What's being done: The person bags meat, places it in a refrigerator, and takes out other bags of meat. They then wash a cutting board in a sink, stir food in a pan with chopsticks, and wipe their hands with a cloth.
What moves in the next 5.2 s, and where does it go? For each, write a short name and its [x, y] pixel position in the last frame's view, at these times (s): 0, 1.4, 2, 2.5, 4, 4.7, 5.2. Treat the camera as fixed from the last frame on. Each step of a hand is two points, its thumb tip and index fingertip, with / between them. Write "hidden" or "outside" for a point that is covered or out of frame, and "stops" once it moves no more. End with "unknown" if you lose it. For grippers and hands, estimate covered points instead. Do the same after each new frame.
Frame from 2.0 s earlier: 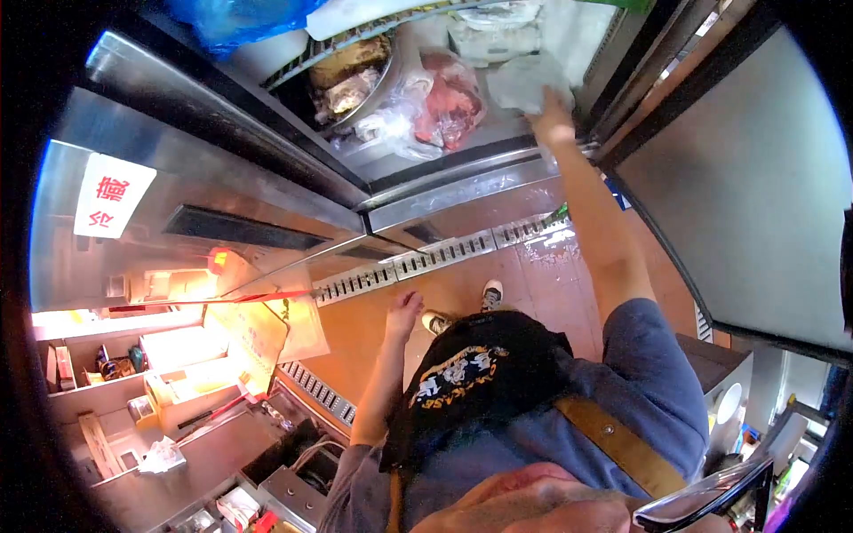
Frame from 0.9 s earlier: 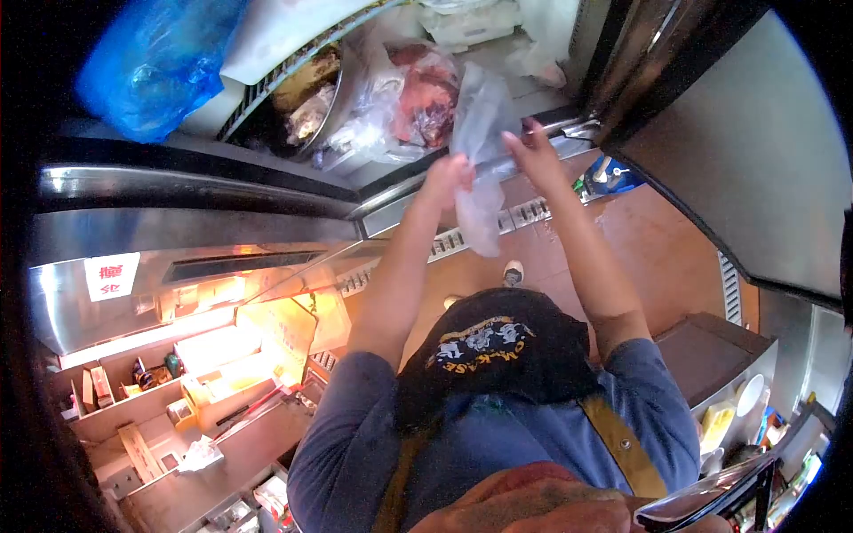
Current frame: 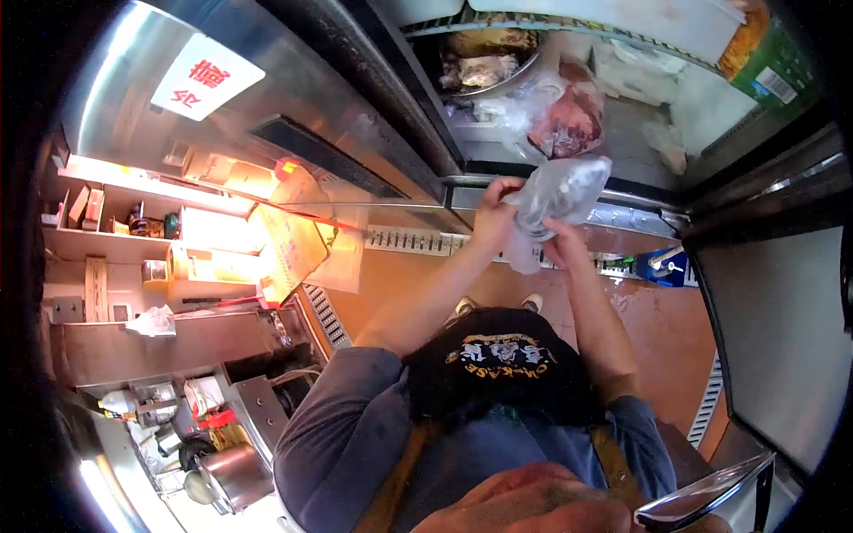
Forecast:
clear plastic bag of dark food: [560, 195] [403, 201] [324, 116] [325, 106] [325, 127] stops
small white plastic bag: [665, 143] [665, 143] [665, 143] [665, 143] [576, 222] [643, 380] [658, 417]
left hand: [521, 204]/[520, 187] [379, 304]/[390, 299] [318, 131]/[296, 116] [348, 111]/[343, 98] [520, 249]/[532, 239] [625, 401]/[630, 412] [665, 439]/[662, 446]
right hand: [544, 221]/[536, 202] [402, 216]/[417, 187] [401, 232]/[407, 195] [588, 233]/[605, 220] [547, 263]/[558, 247] [615, 440]/[635, 437] [667, 463]/[674, 458]

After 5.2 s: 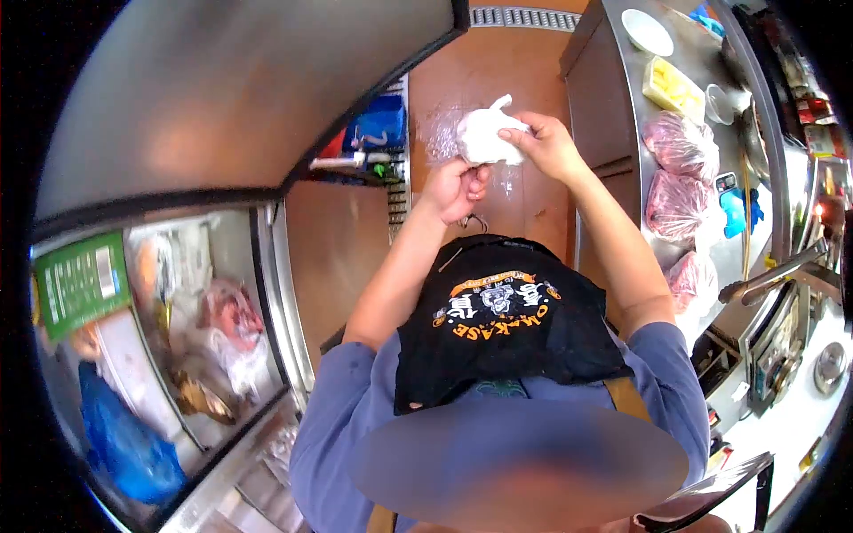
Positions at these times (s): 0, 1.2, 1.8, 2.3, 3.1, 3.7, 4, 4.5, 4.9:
small white plastic bag: [489, 135] outside hidden hidden hidden hidden hidden hidden hidden
large bag of raw meat: [680, 144] [680, 144] [680, 144] [680, 144] [636, 131] [244, 277] [213, 259] [221, 240] [247, 223]
left hand: [473, 156]/[486, 155] [387, 144]/[391, 147] [383, 125]/[386, 129] [389, 154]/[392, 161] [409, 249]/[410, 244] [270, 290]/[250, 297] [231, 257]/[207, 270] [238, 252]/[220, 254] [259, 277]/[247, 276]
right hand: [502, 144]/[502, 125] outside [562, 25]/[559, 27] [689, 185]/[701, 191] [656, 128]/[658, 113] [253, 274]/[242, 286] [237, 252]/[213, 249] [249, 260]/[236, 250] [613, 185]/[617, 168]

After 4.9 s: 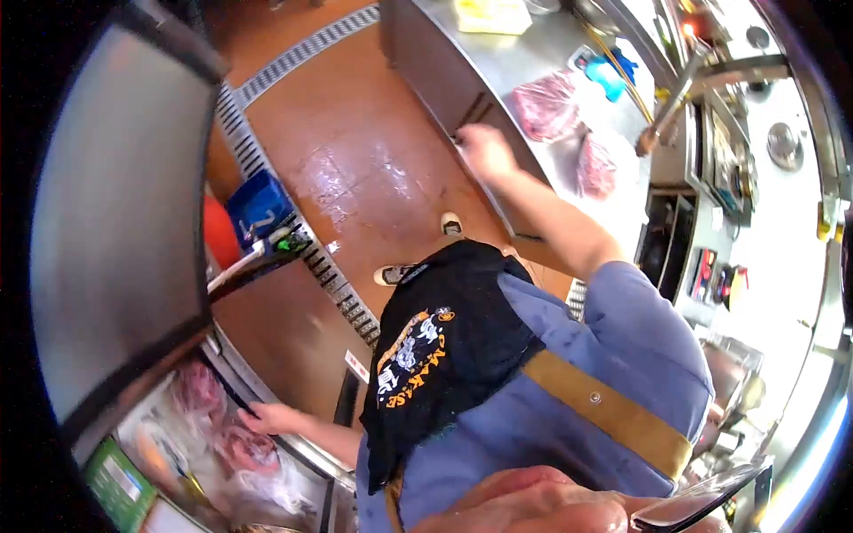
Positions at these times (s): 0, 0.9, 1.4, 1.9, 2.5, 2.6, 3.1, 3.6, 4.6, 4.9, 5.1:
large bag of raw meat: [548, 105] [471, 138] [177, 455] [170, 418] [170, 403] [173, 399] [164, 389] stops
smaller bag of raw meat: [596, 167] [596, 167] [596, 167] [596, 167] [596, 167] [596, 167] [613, 135] [459, 153] [210, 452] [219, 448] [219, 448]
left hand: [246, 403]/[237, 409] [356, 275]/[346, 270] [202, 464]/[200, 490] [184, 429]/[188, 458] [175, 401]/[163, 422] [180, 385]/[164, 402] [181, 383]/[172, 399] [390, 239]/[374, 236] [219, 469]/[222, 488] [298, 439]/[299, 440] [455, 364]/[457, 357]
right hand: [466, 147]/[462, 131] [471, 129]/[475, 110] [197, 463]/[191, 472] [179, 429]/[155, 438] [306, 262]/[279, 256] [411, 177]/[393, 158] [614, 143]/[633, 136] [461, 158]/[455, 140] [221, 451]/[206, 464] [332, 188]/[323, 191] [304, 5]/[301, 15]

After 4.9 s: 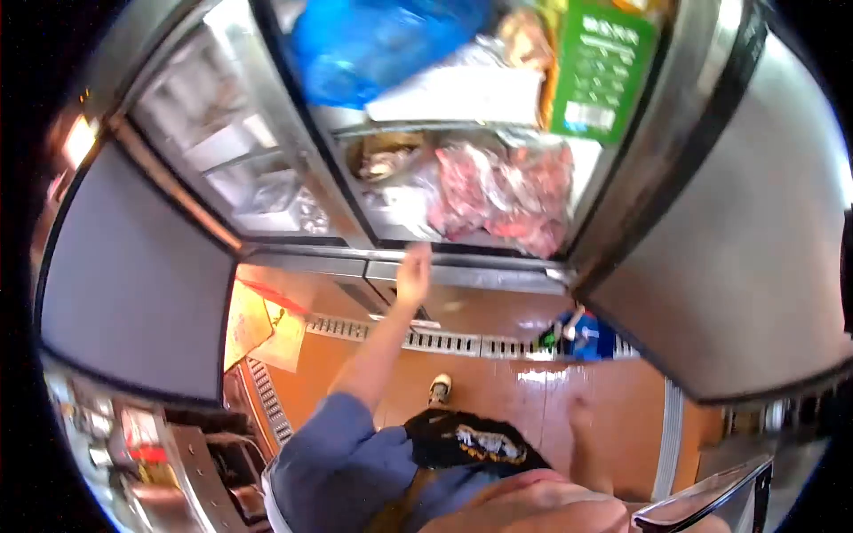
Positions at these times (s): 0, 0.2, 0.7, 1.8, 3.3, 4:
steel refrigerator door: [137, 280] [137, 280] [124, 289] [124, 302] hidden hidden
steel refrigerator door: [740, 247] [740, 247] [739, 270] [550, 394] [762, 518] [762, 518]
left hand: [426, 260]/[423, 257] [368, 390]/[370, 394] [205, 427]/[215, 424] [174, 397]/[180, 385] [416, 328]/[404, 329] [672, 321]/[657, 324]
right hand: [554, 405]/[557, 397] [694, 446]/[689, 440] [782, 412]/[772, 389] [462, 442]/[466, 424] unknown

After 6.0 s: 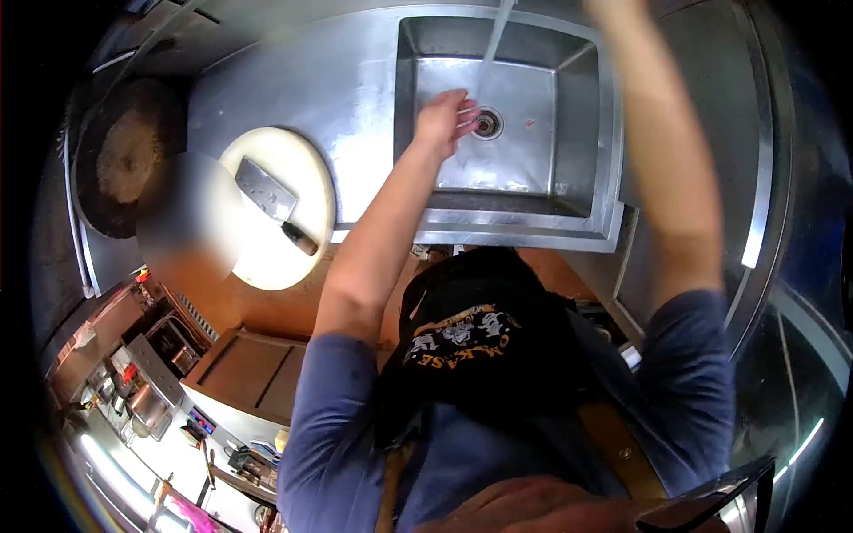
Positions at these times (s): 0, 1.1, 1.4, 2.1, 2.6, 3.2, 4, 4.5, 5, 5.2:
left hand: [469, 82]/[478, 85] [484, 117]/[485, 130] [478, 120]/[492, 120] [425, 402]/[427, 399] [545, 382]/[548, 380] [455, 398]/[457, 394] [355, 411]/[357, 407] [309, 396]/[307, 394] [191, 381]/[194, 379] [175, 375]/[177, 374]
right hand: outside [476, 113]/[471, 118] [479, 114]/[483, 117] [349, 143]/[345, 129] [355, 210]/[356, 200] [395, 202]/[406, 195] [157, 483]/[179, 497] [127, 448]/[140, 459] [156, 313]/[154, 309] [164, 298]/[165, 294]

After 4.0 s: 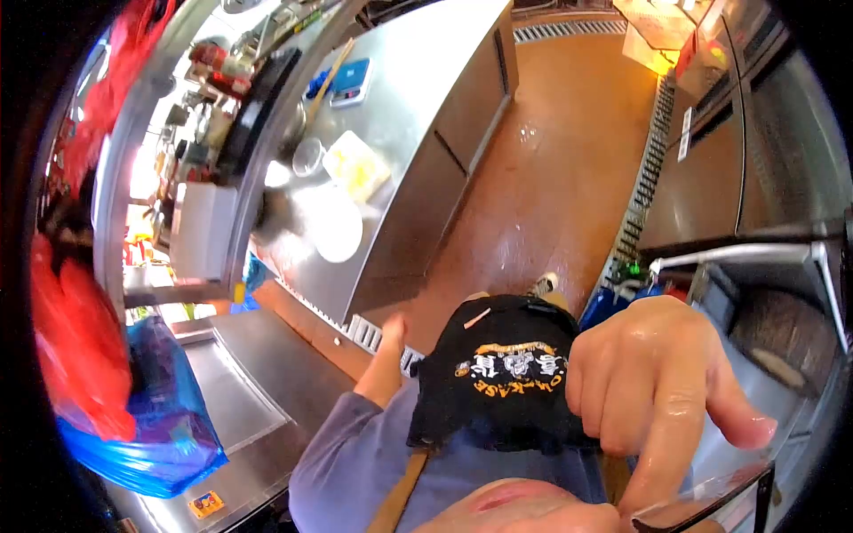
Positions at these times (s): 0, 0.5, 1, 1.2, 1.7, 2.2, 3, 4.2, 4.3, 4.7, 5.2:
pair of long wooden chopsticks: [328, 80] [328, 80] [328, 80] [328, 80] [328, 80] [328, 80] [342, 76] [358, 3] outside outside outside
left hand: [400, 316]/[406, 322] [441, 272]/[448, 275] [525, 36]/[521, 39] [541, 9]/[538, 12] outside outside [347, 71]/[352, 72] outside outside outside outside

